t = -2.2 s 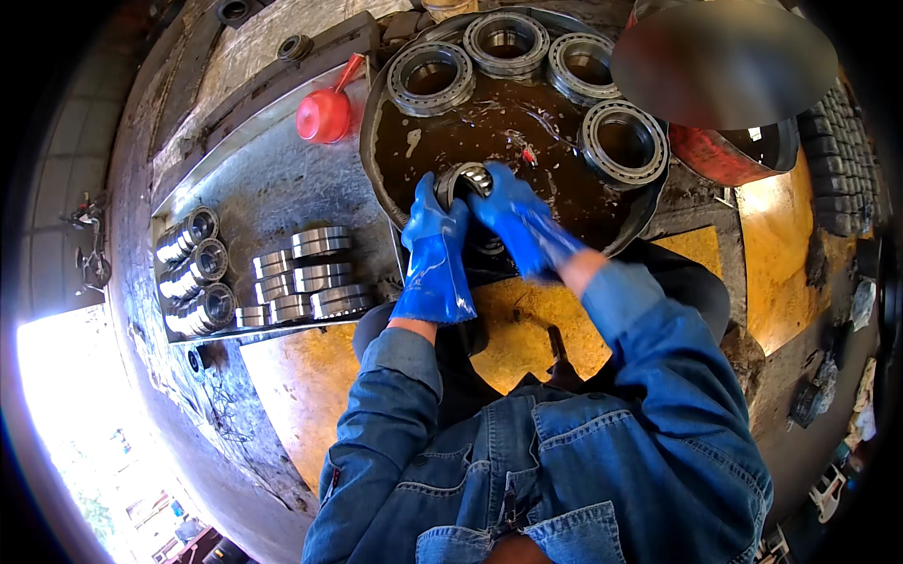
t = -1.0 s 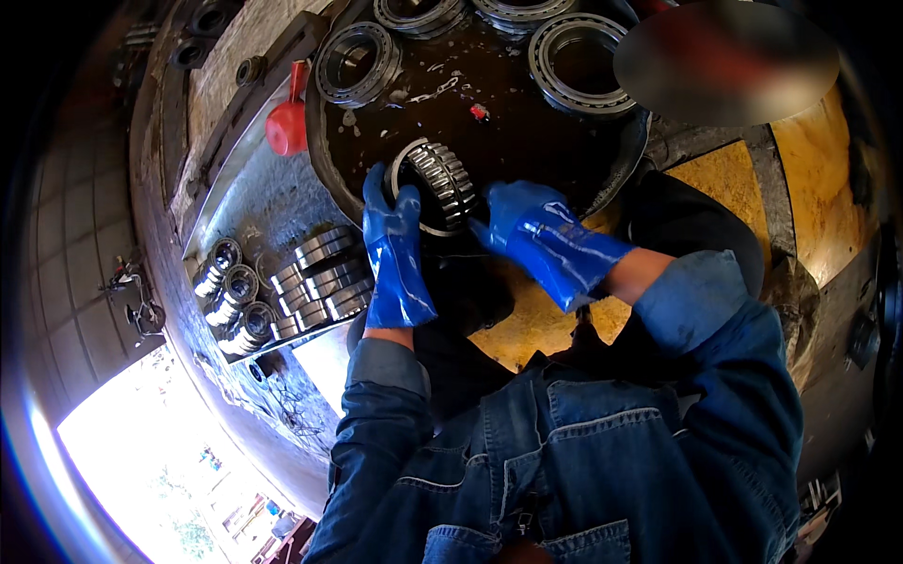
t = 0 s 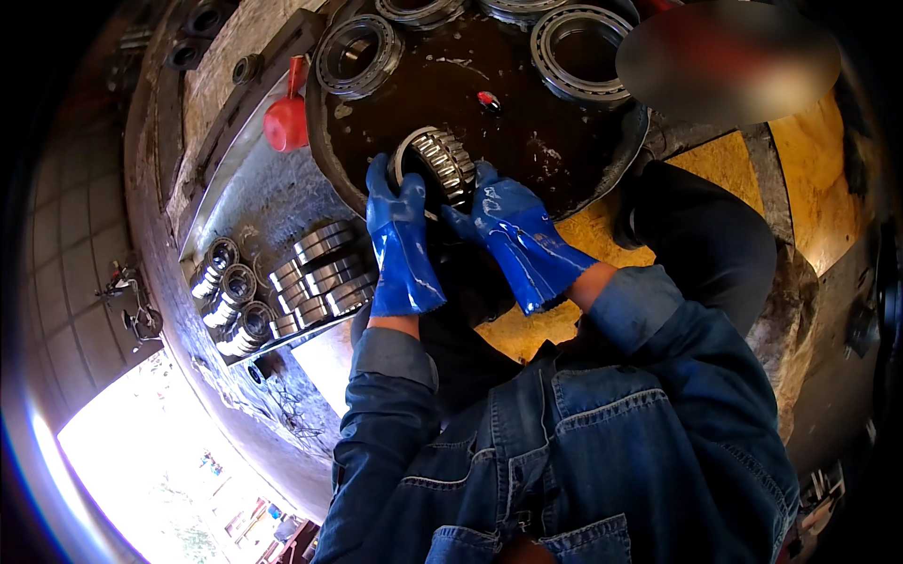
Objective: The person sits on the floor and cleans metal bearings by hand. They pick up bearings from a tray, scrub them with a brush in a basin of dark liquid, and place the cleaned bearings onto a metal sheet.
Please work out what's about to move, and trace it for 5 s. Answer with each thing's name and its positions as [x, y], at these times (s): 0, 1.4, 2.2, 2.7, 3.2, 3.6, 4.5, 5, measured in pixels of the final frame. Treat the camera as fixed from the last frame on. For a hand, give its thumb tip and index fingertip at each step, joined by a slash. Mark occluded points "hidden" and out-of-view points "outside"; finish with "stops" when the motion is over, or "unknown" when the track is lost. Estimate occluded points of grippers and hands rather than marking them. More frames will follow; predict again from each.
left hand: [411, 178]/[385, 158] [412, 177]/[385, 158] [412, 175]/[385, 158] [411, 176]/[383, 158] [415, 172]/[385, 157] [415, 173]/[388, 156] [402, 143]/[396, 135] [429, 141]/[399, 133]
right hand: [451, 214]/[490, 168] [454, 214]/[492, 174] [430, 176]/[450, 142] [451, 206]/[492, 162] [422, 157]/[429, 152] [483, 210]/[505, 186] [472, 193]/[463, 183] [442, 216]/[451, 201]

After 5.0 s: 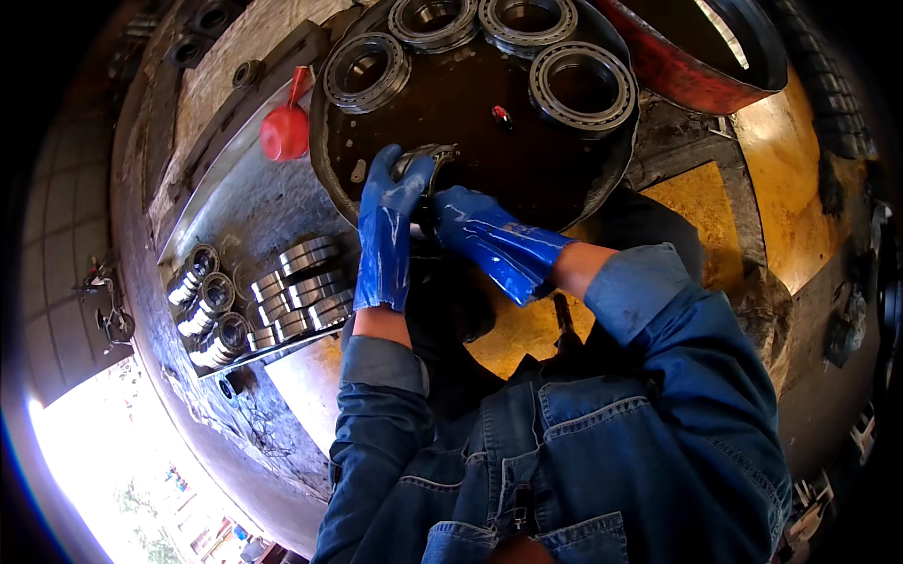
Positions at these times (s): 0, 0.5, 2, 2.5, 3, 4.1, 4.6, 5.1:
steel roller bearing: [429, 186] [432, 161] [434, 183] [436, 181] [455, 170] [452, 166] [433, 176] [447, 174]
brush with red-tipped handle: [502, 116] [502, 116] [499, 117] [487, 123] [496, 114] [492, 102] [483, 123] [489, 122]
left hand: [428, 158]/[396, 150] [448, 182]/[403, 159] [425, 218]/[406, 181] [432, 207]/[419, 161] [455, 187]/[447, 157] [460, 181]/[448, 154] [424, 206]/[412, 166] [451, 183]/[448, 153]
right hand: [434, 232]/[442, 219] [514, 153]/[539, 144] [465, 116]/[479, 128] [476, 122]/[484, 141] [477, 119]/[489, 125] [486, 108]/[488, 118] [474, 126]/[480, 133] [482, 127]/[489, 131]

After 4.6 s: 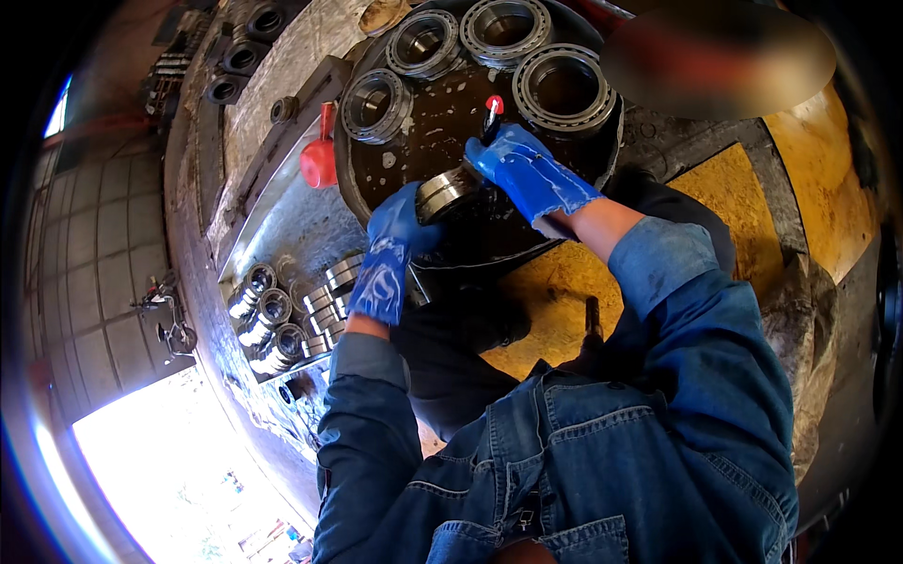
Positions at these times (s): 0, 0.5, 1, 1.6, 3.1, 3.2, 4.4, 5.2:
steel roller bearing: [447, 195] [461, 191] [438, 203] [467, 189] [447, 216] [446, 217] [439, 202] [443, 215]
brush with red-tipped handle: [484, 141] [488, 139] [477, 147] [481, 118] [453, 165] [447, 172] [468, 226] [461, 217]
left hand: [441, 223]/[428, 188] [465, 199]/[461, 171] [434, 232]/[420, 199] [471, 201]/[455, 171] [408, 193]/[418, 197] [405, 193]/[417, 197] [445, 202]/[399, 199] [446, 169]/[413, 161]
right hand: [471, 146]/[482, 151] [477, 146]/[488, 147] [466, 151]/[475, 166] [470, 120]/[475, 137] [446, 178]/[444, 179] [442, 183]/[439, 183] [477, 235]/[473, 222] [460, 228]/[464, 218]

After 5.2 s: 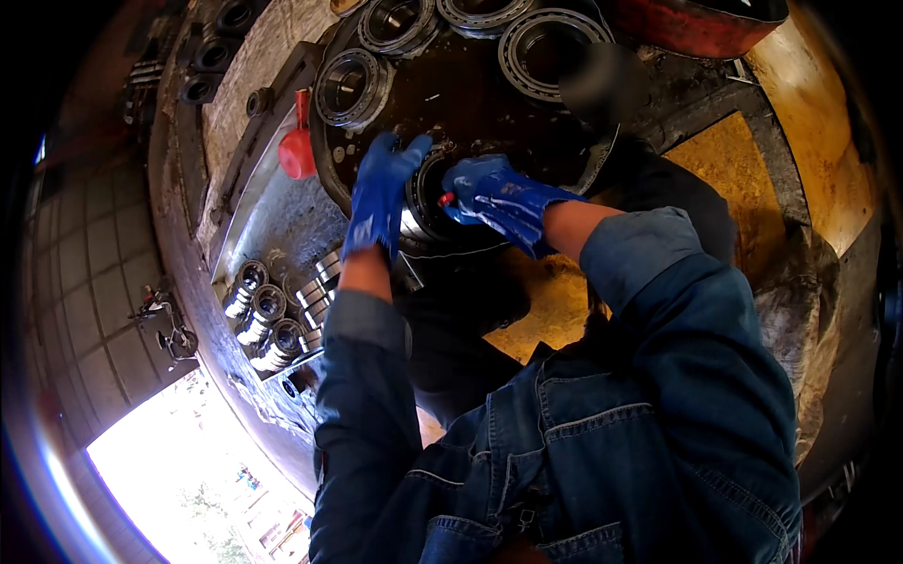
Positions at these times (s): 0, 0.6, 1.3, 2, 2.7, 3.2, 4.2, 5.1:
steel roller bearing: [435, 193] [431, 193] [429, 179] [422, 195] [426, 207] [421, 174] [430, 197] [423, 184]
brush with red-tipped handle: [454, 195] [461, 170] [462, 159] [457, 139] [477, 123] [485, 118] [442, 146] [470, 178]
left hand: [435, 145]/[400, 138] [434, 170]/[409, 155] [431, 176]/[394, 172] [431, 173]/[423, 164] [416, 193]/[427, 172] [448, 182]/[399, 185] [393, 172]/[406, 173] [423, 178]/[385, 178]
right hand: [453, 206]/[458, 196] [453, 195]/[454, 195] [453, 180]/[453, 187] [466, 152]/[477, 144] [470, 150]/[482, 136] [477, 120]/[479, 129] [426, 159]/[436, 169] [457, 174]/[459, 193]

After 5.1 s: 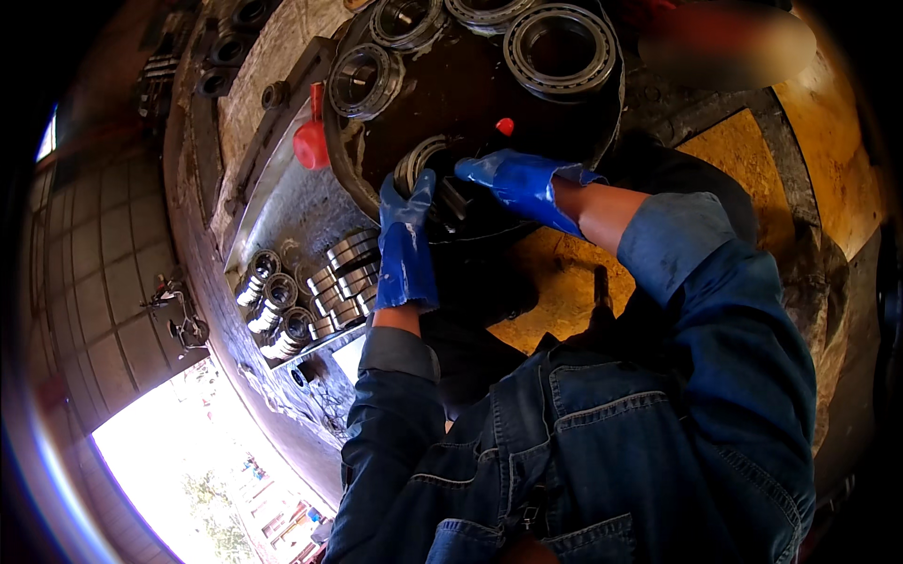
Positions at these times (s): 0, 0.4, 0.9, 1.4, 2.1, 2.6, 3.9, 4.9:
steel roller bearing: [430, 178] [436, 189] [427, 175] [444, 182] [429, 193] [428, 169] [449, 162] [468, 174]
brush with red-tipped handle: [473, 169] [472, 195] [477, 156] [473, 188] [463, 178] [467, 155] [498, 78] [498, 78]
left hand: [429, 171]/[394, 172] [437, 156]/[421, 152] [439, 176]/[386, 177] [438, 142]/[428, 143] [436, 158]/[435, 145] [443, 179]/[390, 179] [413, 152]/[429, 138] [446, 134]/[445, 116]
right hand: [461, 166]/[464, 185] [474, 195]/[483, 187] [466, 164]/[470, 180] [470, 196]/[482, 191] [460, 190]/[474, 190] [460, 180]/[463, 178] [430, 169]/[450, 162] [400, 203]/[426, 175]

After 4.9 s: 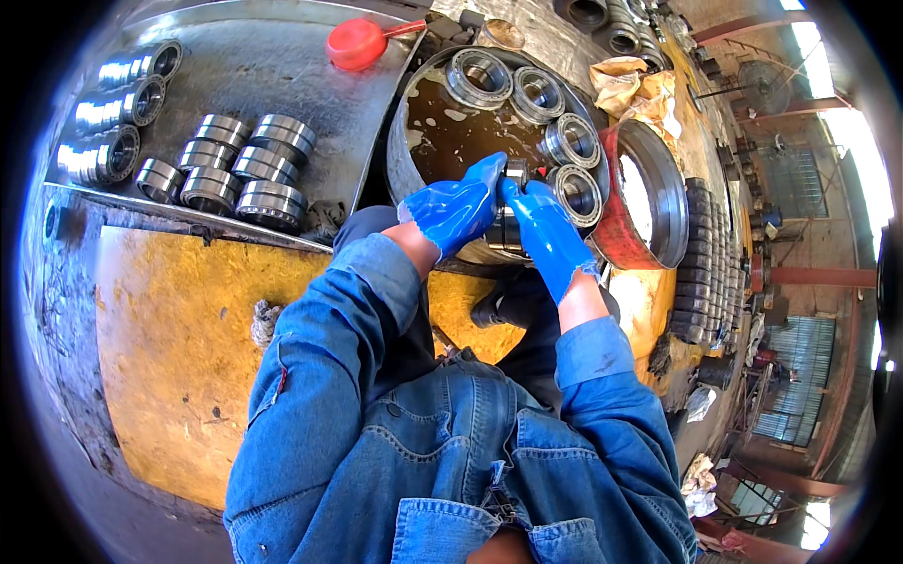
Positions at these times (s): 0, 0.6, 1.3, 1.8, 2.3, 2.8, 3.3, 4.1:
steel roller bearing: [509, 204] [521, 205] [525, 219] [519, 214] stops
left hand: [505, 171]/[506, 161] [525, 168]/[531, 174] [533, 182]/[537, 180] [525, 179]/[528, 173] [519, 180]/[518, 168] [523, 179]/[524, 173] [523, 184]/[526, 171] [516, 177]/[524, 172]
right hand: [506, 178]/[513, 182] [521, 188]/[523, 203] [524, 184]/[523, 200] [519, 184]/[524, 205] stops

